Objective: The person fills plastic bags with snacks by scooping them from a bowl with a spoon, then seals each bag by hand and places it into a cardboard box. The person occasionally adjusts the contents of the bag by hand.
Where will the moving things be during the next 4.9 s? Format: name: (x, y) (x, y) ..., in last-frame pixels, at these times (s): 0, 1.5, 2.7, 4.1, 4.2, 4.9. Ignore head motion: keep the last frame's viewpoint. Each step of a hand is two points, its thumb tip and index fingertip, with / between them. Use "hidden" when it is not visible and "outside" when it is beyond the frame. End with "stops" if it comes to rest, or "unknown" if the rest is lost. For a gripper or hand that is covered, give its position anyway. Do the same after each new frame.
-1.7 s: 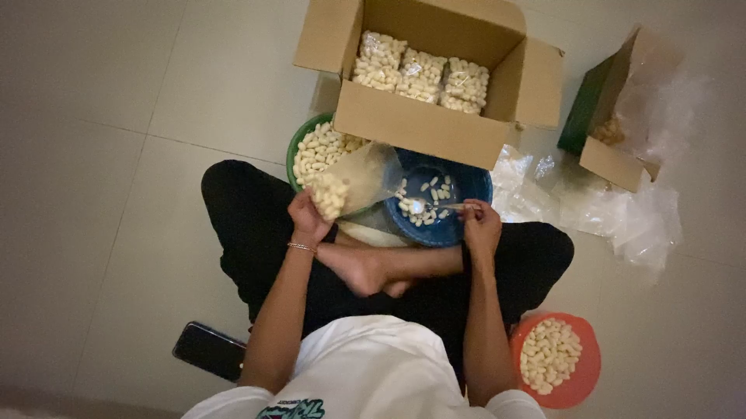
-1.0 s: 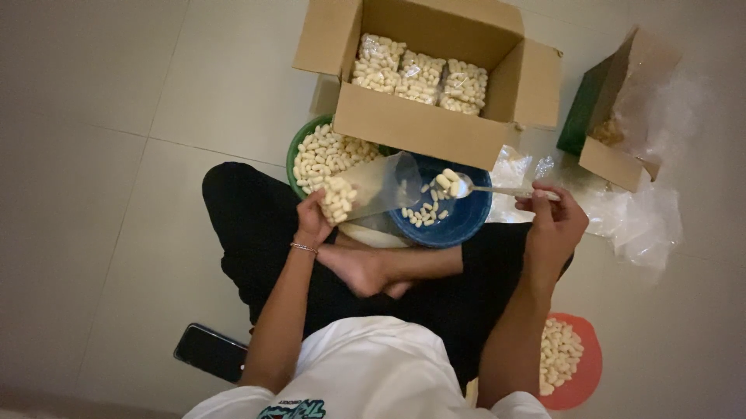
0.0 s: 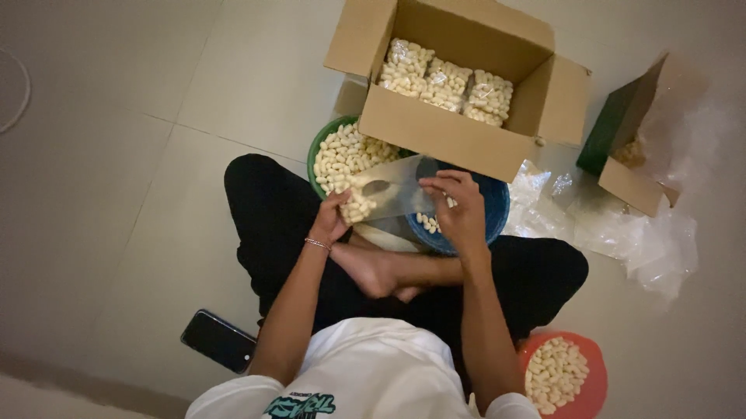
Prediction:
metal spoon: (406, 183) (489, 203) (448, 201) (450, 201) (448, 206) (450, 212)
clear plastic bag of snacks: (382, 191) (364, 179) (372, 180) (376, 182) stops
left hand: (349, 189)/(356, 178) (321, 173)/(346, 170) (346, 187)/(346, 177) (351, 185)/(349, 174) stops
right hand: (431, 184)/(422, 181) (529, 208)/(527, 209) (473, 207)/(471, 203) (473, 213)/(471, 207) (471, 215)/(468, 209) (472, 224)/(470, 214)

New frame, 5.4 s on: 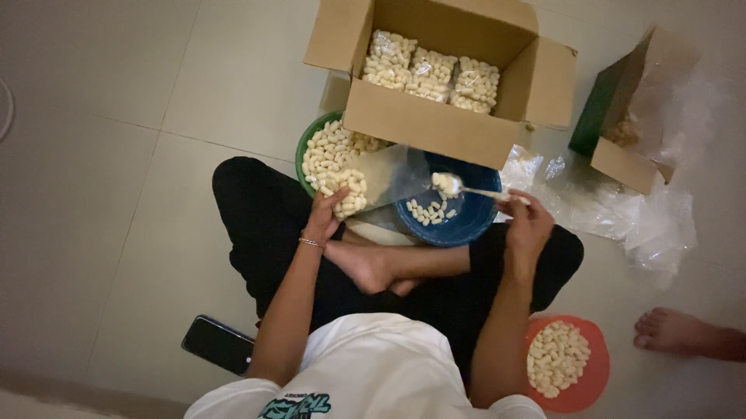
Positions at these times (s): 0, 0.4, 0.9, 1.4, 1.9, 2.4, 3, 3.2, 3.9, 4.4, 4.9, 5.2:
metal spoon: (478, 191) (472, 181) (416, 181) (488, 177) (456, 197) (447, 199) (454, 202) (473, 197) (416, 171) (407, 178) (479, 198) (455, 203)
clear plastic bag of snacks: (373, 183) (376, 184) (374, 185) (356, 175) (367, 176) (370, 178) (373, 181) (374, 184) (375, 185) (382, 192) (360, 173) (359, 175)
left hand: (347, 188)/(343, 176) (350, 190)/(343, 176) (351, 188)/(344, 175) (329, 196)/(334, 182) (339, 189)/(341, 176) (343, 188)/(342, 175) (350, 188)/(345, 171) (353, 191)/(346, 173) (356, 193)/(349, 178) (356, 196)/(353, 180) (330, 176)/(338, 174) (328, 178)/(335, 176)
right hand: (514, 198)/(513, 190) (515, 187)/(511, 178) (449, 186)/(445, 180) (529, 193)/(529, 186) (480, 199)/(476, 192) (466, 204)/(461, 197) (484, 207)/(480, 197) (508, 201)/(506, 193) (443, 174)/(439, 168) (435, 184)/(430, 178) (506, 208)/(508, 200) (478, 213)/(478, 204)

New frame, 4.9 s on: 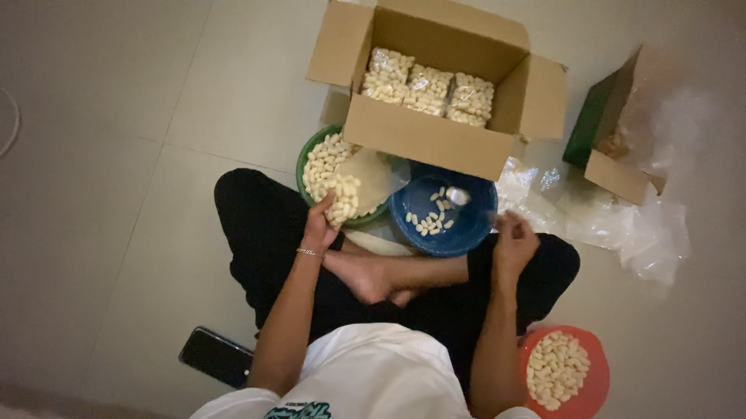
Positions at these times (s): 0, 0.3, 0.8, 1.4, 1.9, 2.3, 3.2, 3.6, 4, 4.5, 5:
metal spoon: (478, 208) (455, 214) (436, 225) (444, 215) (453, 204) stops
clear plastic bag of snacks: (361, 186) (360, 188) (360, 187) (410, 209) (411, 225) (411, 215) (422, 211) (418, 209) (419, 212) stops
left hand: (332, 189)/(339, 187) (330, 191)/(336, 189) (326, 191)/(335, 187) (376, 218)/(375, 205) (405, 241)/(400, 230) (406, 225)/(394, 230) (400, 196)/(405, 215) (399, 195)/(401, 199) (399, 193)/(402, 199) (396, 194)/(398, 199) (405, 204)/(407, 211)
right hand: (505, 218)/(506, 210) (478, 224)/(478, 214) (455, 238)/(454, 235) (429, 213)/(413, 209) (419, 224)/(417, 223) (421, 222)/(414, 222) (438, 206)/(435, 210) (441, 202)/(439, 202) (426, 217)/(429, 214) (430, 212)/(435, 207) (432, 209)/(428, 215)

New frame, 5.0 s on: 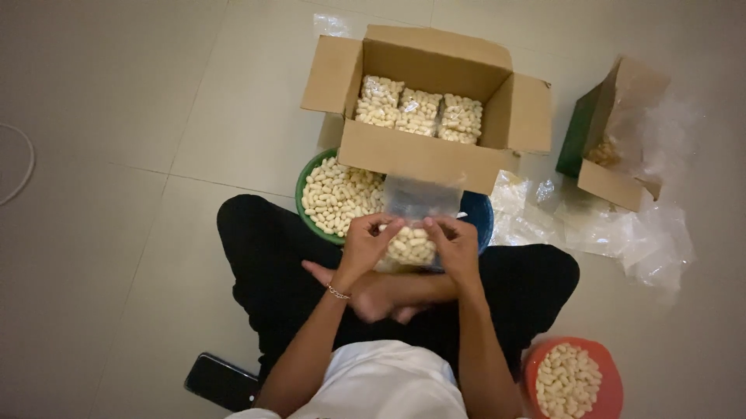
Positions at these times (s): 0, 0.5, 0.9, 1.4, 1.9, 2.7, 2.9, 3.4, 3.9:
clear plastic bag of snacks: (414, 228) (418, 222) (416, 217) (415, 214) (415, 219) (420, 230) (424, 225) (421, 231) (406, 245)
left hand: (398, 218)/(401, 225) (394, 219)/(392, 229) (391, 218)/(387, 225) (389, 213)/(380, 207) (402, 232)/(395, 200) (417, 222)/(400, 198) (419, 219)/(395, 189) (423, 229)/(406, 221) (403, 235)/(397, 229)
right hand: (425, 222)/(421, 228) (438, 221)/(437, 223) (437, 219)/(452, 215) (447, 213)/(443, 207) (436, 231)/(441, 216) (409, 247)/(424, 222) (426, 232)/(434, 221) (435, 214)/(430, 223) (427, 220)/(421, 237)

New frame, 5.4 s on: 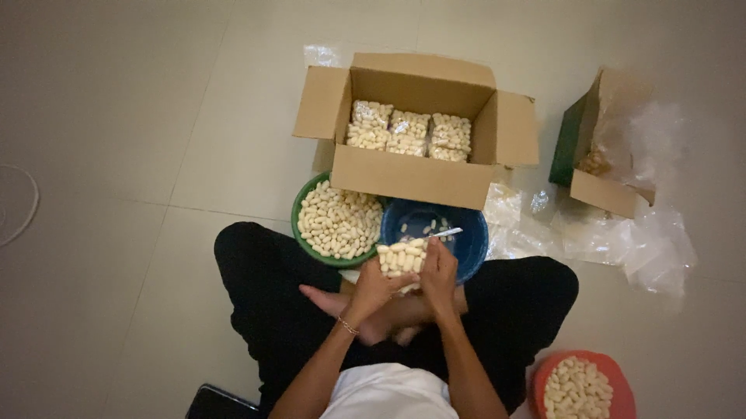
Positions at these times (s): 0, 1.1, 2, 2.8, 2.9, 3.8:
clear plastic bag of snacks: (403, 262) (398, 254) (468, 139) (402, 142) (410, 144) (410, 144)
left hand: (419, 275)/(393, 255) (397, 259)/(392, 252) (299, 255)/(293, 246) (273, 257)/(243, 247) (271, 256)/(243, 244) (276, 254)/(249, 239)
right hand: (438, 241)/(426, 264) (422, 247)/(412, 264) (499, 138)/(492, 147) (398, 135)/(401, 122) (393, 156)/(393, 130) (576, 246)/(577, 242)

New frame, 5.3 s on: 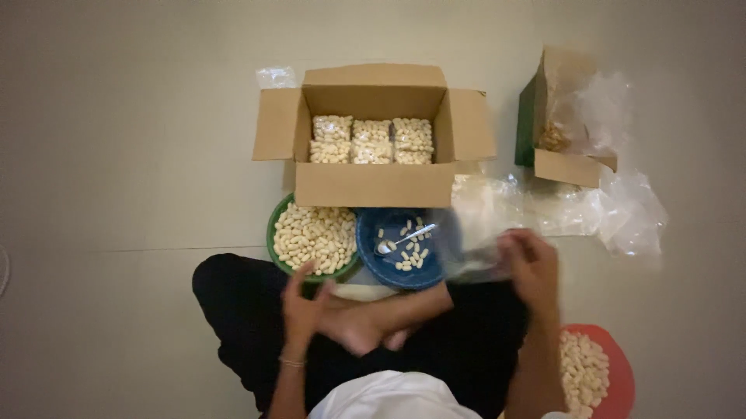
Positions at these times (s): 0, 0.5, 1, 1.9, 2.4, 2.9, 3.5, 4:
empty clear plastic bag: (480, 242) (354, 266) (370, 270) (383, 262) (383, 279) (362, 268) (365, 277) (369, 276)
left hand: (333, 286)/(313, 261) (340, 261)/(341, 257) (364, 286)/(357, 283) (330, 288)/(324, 274) (344, 295)/(341, 270) (324, 272)/(319, 266) (328, 259)/(330, 257) (316, 258)/(319, 257)
right hand: (504, 239)/(498, 238) (387, 298)/(386, 268) (395, 280)/(392, 272) (432, 251)/(436, 258) (416, 255)/(409, 272) (394, 285)/(394, 274) (401, 294)/(405, 298) (410, 307)/(404, 260)

